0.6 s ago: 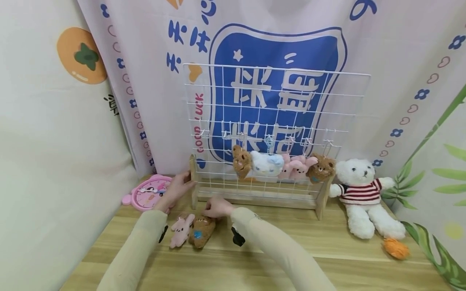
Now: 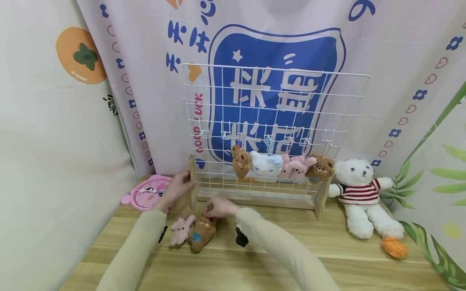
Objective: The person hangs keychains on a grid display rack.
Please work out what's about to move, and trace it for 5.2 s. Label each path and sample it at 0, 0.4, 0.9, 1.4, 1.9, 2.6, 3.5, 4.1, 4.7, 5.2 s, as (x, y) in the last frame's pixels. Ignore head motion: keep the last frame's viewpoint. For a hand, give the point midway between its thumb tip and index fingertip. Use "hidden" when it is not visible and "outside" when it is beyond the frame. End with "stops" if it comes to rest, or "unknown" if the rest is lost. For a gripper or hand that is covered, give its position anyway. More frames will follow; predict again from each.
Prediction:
brown bear keychain with blue patch: (202, 233) (204, 230) (214, 213) (217, 174) (223, 151) (226, 153) (222, 160) stops
right hand: (199, 215) (203, 213) (208, 203) (214, 160) (217, 137) (218, 135) (215, 136) (199, 204) (187, 218) (192, 219)

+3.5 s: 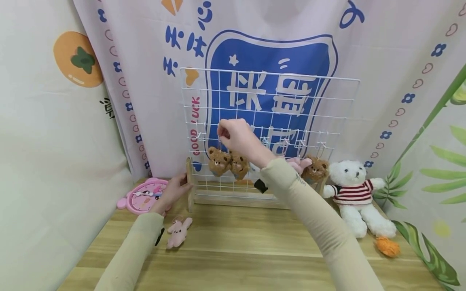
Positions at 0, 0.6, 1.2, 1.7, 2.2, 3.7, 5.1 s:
pink bunny keychain: (178, 233) (178, 233) (178, 233) (180, 233) (193, 230) (196, 238) (204, 189)
right hand: (212, 138) (197, 206) (184, 220) (189, 221) (203, 217) (196, 223) (200, 161)

